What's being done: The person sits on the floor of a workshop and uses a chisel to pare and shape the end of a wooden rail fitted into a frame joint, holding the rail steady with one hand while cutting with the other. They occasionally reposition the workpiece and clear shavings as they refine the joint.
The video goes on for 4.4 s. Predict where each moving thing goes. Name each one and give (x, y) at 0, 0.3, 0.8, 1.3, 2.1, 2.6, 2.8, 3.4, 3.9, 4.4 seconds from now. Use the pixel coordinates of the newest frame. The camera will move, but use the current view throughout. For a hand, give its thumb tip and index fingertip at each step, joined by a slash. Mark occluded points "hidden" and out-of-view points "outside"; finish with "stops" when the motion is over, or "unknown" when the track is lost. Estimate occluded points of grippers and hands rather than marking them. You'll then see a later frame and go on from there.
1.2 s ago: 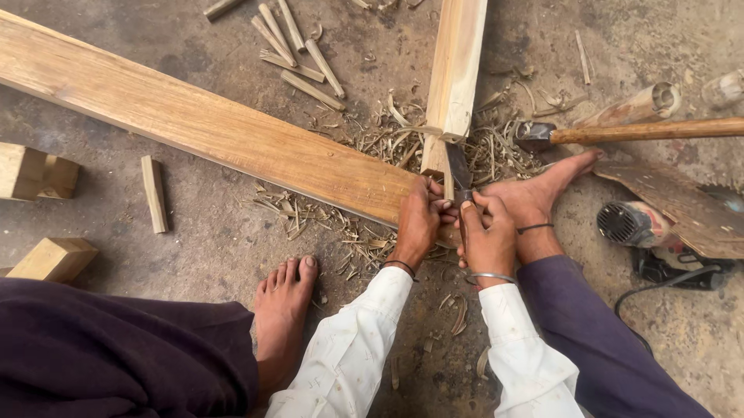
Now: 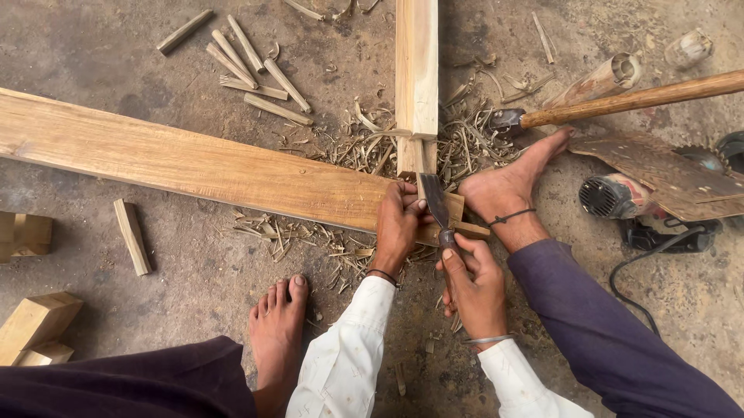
metal chisel with dark handle: (443, 224) (446, 235) (447, 233) (444, 214) (446, 236) (444, 206) (443, 203) (439, 198) (449, 217) (441, 236)
right hand: (449, 253)/(452, 237) (446, 267)/(450, 250) (449, 263)/(452, 249) (448, 245)/(452, 232) (449, 262)/(452, 247) (449, 242)/(452, 230) (446, 230)/(450, 220) (437, 207)/(440, 198) (455, 247)/(458, 232) (446, 267)/(447, 250)

